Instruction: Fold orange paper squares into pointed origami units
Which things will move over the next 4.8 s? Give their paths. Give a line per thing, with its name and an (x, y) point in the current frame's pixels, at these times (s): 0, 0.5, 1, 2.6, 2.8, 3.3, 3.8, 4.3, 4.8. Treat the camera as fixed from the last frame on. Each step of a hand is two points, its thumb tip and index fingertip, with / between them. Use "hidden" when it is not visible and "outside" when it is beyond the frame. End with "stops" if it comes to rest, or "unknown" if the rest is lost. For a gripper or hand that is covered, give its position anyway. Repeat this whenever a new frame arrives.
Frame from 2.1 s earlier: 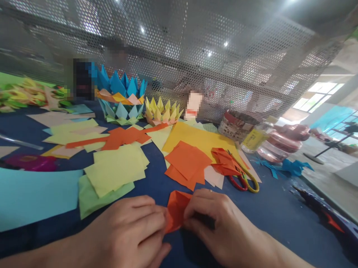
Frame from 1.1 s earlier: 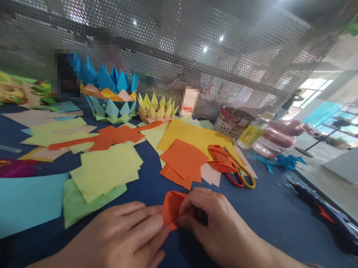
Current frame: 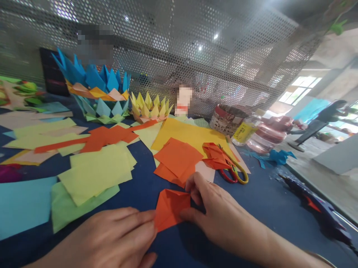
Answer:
orange paper origami unit: (171, 208) (170, 210) (170, 212) (162, 201) (165, 207) (165, 211) (161, 207) stops
left hand: (158, 239)/(160, 243) (144, 200)/(165, 196) (153, 202)/(173, 198) (128, 222)/(157, 204) (132, 216)/(158, 209) (161, 238)/(167, 225) (140, 231)/(161, 224) (153, 217)/(147, 231) (158, 205)/(149, 220)
right hand: (187, 212)/(190, 198) (193, 207)/(178, 199) (191, 196)/(176, 194) (156, 254)/(179, 209) (176, 210)/(170, 216) (179, 213)/(171, 226) (170, 218)/(169, 224) (165, 223)/(172, 226) (168, 212)/(174, 217)

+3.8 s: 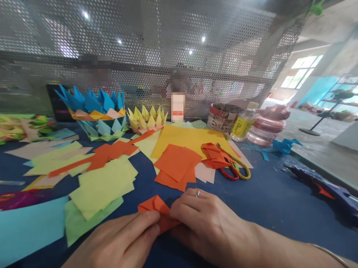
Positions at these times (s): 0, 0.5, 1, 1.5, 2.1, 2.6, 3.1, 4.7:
left hand: (143, 237)/(163, 229) (155, 223)/(152, 237) (158, 210)/(153, 227) (157, 205)/(152, 222) (146, 209)/(160, 214) (139, 234)/(164, 220) (131, 234)/(153, 228) (154, 207)/(163, 211)
right hand: (170, 222)/(171, 228) (168, 228)/(175, 230) (171, 216)/(176, 220) (173, 215)/(179, 219) (179, 216)/(178, 212) (181, 214)/(178, 213) (184, 214)/(178, 213) (175, 210)/(172, 217)

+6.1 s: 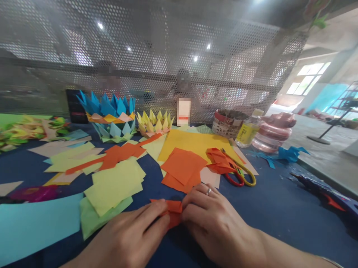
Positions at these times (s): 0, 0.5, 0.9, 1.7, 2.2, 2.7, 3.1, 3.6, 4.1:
left hand: (158, 229)/(171, 222) (165, 220)/(173, 222) (164, 210)/(161, 222) (164, 206)/(160, 218) (147, 229)/(171, 222) (140, 234)/(165, 221) (141, 233)/(165, 223) (142, 236)/(166, 224) (138, 234)/(166, 225)
right hand: (186, 211)/(183, 229) (177, 220)/(184, 226) (180, 218)/(182, 223) (182, 214)/(184, 211) (178, 214)/(173, 203) (187, 223)/(176, 235) (193, 222)/(192, 242) (175, 203)/(179, 204) (177, 207)/(179, 208)

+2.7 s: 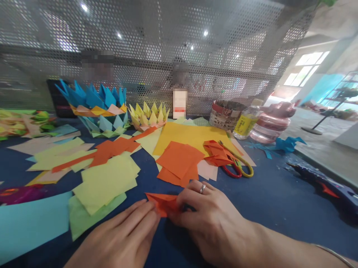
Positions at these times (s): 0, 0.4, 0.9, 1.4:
right hand: (184, 216)/(173, 228) (190, 215)/(190, 236) (172, 197)/(176, 197) (174, 201)/(176, 201)

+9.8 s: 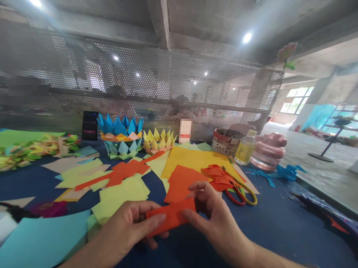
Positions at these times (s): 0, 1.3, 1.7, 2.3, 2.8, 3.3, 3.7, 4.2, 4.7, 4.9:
orange paper sheet: (171, 215) (171, 226) (169, 225) (167, 231) (166, 229) (162, 215) (167, 231) (169, 230) (179, 209) (179, 210)
right hand: (181, 211)/(187, 192) (181, 214)/(182, 227) (173, 226)/(180, 226) (173, 239)/(177, 233) (177, 242)/(174, 226) (187, 217)/(184, 198) (172, 249)/(179, 233) (177, 235)/(195, 242) (182, 214)/(193, 222) (182, 214)/(189, 220)

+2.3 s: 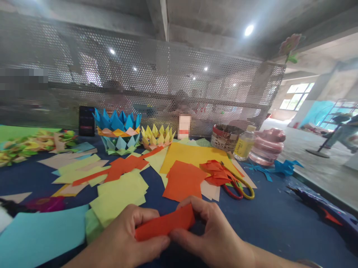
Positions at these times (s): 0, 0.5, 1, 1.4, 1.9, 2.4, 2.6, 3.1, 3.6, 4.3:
orange paper sheet: (166, 224) (165, 223) (160, 209) (165, 224) (167, 223) (177, 203) (177, 204) (171, 196) (175, 203) (172, 226)
left hand: (168, 240)/(154, 246) (166, 234)/(150, 242) (161, 217)/(150, 226) (163, 235)/(148, 243) (165, 232)/(151, 242) (162, 216)/(153, 228) (162, 215)/(150, 229) (157, 205)/(147, 218) (161, 213)/(148, 226) (168, 213)/(165, 224)
right hand: (171, 232)/(175, 226) (176, 234)/(173, 219) (185, 210)/(182, 192) (171, 241)/(177, 226) (175, 228)/(192, 234) (181, 207)/(191, 216) (181, 207)/(188, 214) (184, 198)/(194, 206) (188, 193)/(189, 183) (190, 201)/(176, 207)

